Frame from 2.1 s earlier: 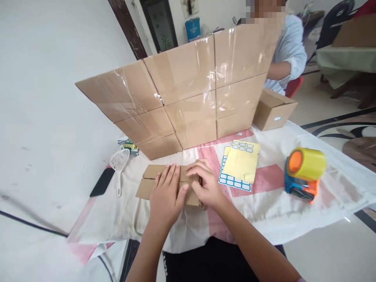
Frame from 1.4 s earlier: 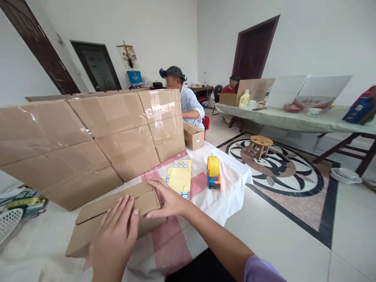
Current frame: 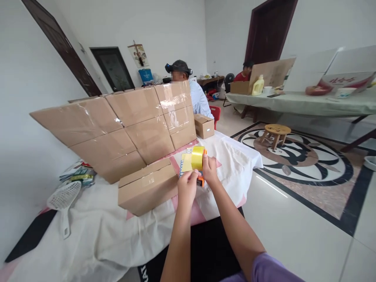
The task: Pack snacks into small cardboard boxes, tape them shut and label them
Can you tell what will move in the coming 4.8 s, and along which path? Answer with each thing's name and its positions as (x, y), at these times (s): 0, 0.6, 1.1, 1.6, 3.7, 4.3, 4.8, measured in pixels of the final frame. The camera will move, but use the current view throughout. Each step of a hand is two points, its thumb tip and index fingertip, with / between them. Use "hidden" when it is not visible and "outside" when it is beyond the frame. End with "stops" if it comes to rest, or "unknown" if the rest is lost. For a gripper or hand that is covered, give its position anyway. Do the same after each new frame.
tape dispenser with yellow tape roll: (199, 165) (208, 167) (218, 168) (213, 170) (207, 176) stops
left hand: (197, 170)/(200, 176) (210, 185)/(209, 195) (217, 186)/(216, 198) (215, 191)/(213, 202) (207, 198)/(210, 203) stops
right hand: (202, 153)/(204, 165) (217, 153)/(216, 165) (228, 152)/(225, 165) (223, 154)/(221, 167) (213, 160)/(212, 167) stops

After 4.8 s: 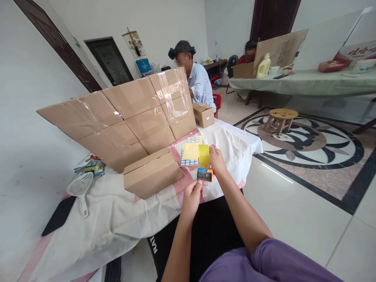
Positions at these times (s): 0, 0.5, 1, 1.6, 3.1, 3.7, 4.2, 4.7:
tape dispenser with yellow tape roll: (204, 163) (208, 159) (211, 145) stops
yellow label sheet: (191, 149) (191, 149) (191, 149) (191, 149) (190, 152) (189, 149) (187, 151) (186, 157)
strip of clear tape: (204, 187) (209, 189) (184, 184) (165, 179) hidden (148, 166) stops
left hand: (202, 179)/(207, 186) (209, 186)/(210, 193) (184, 181)/(187, 178) (162, 183)/(152, 176) (152, 173)/(151, 161) (200, 166)/(197, 157) (199, 169)/(201, 160) (189, 161)/(182, 150)
right hand: (209, 148)/(208, 154) (213, 144)/(212, 150) (213, 131)/(215, 138) (168, 171)/(170, 175) (185, 145)/(189, 140) (195, 143)/(197, 141) (191, 148)/(190, 146) (187, 158)/(187, 161)

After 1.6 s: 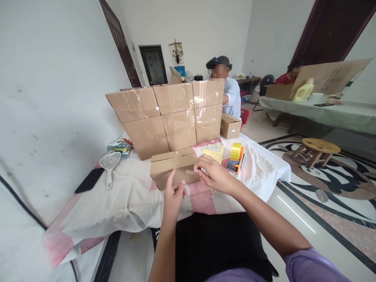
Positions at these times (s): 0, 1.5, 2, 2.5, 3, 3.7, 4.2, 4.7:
yellow label sheet: (213, 154) (211, 159) (211, 156) (210, 157) (213, 162) (216, 167) (214, 156) (214, 156)
strip of clear tape: (189, 177) hidden (175, 160) (175, 160) (175, 160) (175, 160) (175, 160) hidden
small white sticker label: hidden hidden hidden hidden (210, 157) (194, 160) (194, 160) (200, 158)
left hand: (185, 180)/(175, 171) (176, 168)/(177, 157) (219, 176)/(217, 166) (218, 178)/(222, 169) (214, 167)/(210, 155) (194, 161)/(195, 158) (193, 162)/(192, 162) (194, 162)/(190, 157)
right hand: (196, 170)/(197, 175) (208, 151)/(212, 147) (218, 152)/(219, 150) (214, 155)/(213, 154) (214, 163)/(211, 166) (219, 155)/(217, 158) (195, 169)/(193, 169) (202, 159)/(201, 162)

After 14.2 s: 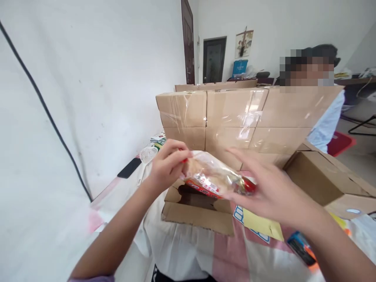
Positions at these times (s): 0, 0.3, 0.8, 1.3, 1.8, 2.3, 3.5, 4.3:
small cardboard box: (198, 208) (201, 205) (202, 204) (204, 207) (204, 202) (206, 205) (205, 223) (207, 240)
red and clear snack bag: (214, 176) (200, 169) (201, 177) (196, 182) (192, 186) (206, 187) (204, 203) (202, 216)
left hand: (182, 152)/(192, 155) (186, 180)/(172, 157) (184, 188)/(181, 186) (173, 190)/(177, 192) (181, 182)/(180, 189) (188, 181)/(183, 181) (192, 182)/(187, 177) (193, 187)/(188, 182)
right hand: (230, 188)/(225, 152) (209, 168)/(205, 168) (211, 178)/(209, 178) unknown

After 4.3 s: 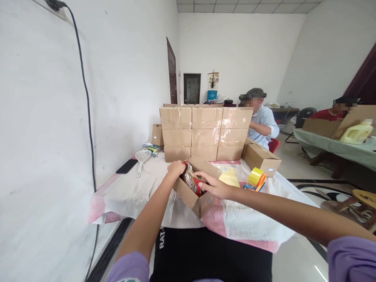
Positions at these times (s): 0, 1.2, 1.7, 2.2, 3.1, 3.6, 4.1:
small cardboard box: (197, 188) (196, 190) (187, 186) (190, 185) (191, 186) (192, 188) (192, 184)
right hand: (198, 183)/(192, 175) (191, 197)/(191, 179) (207, 204)/(206, 183) (202, 182)/(200, 183) (205, 174)/(207, 163) (213, 175)/(211, 171) (221, 177)/(216, 174)

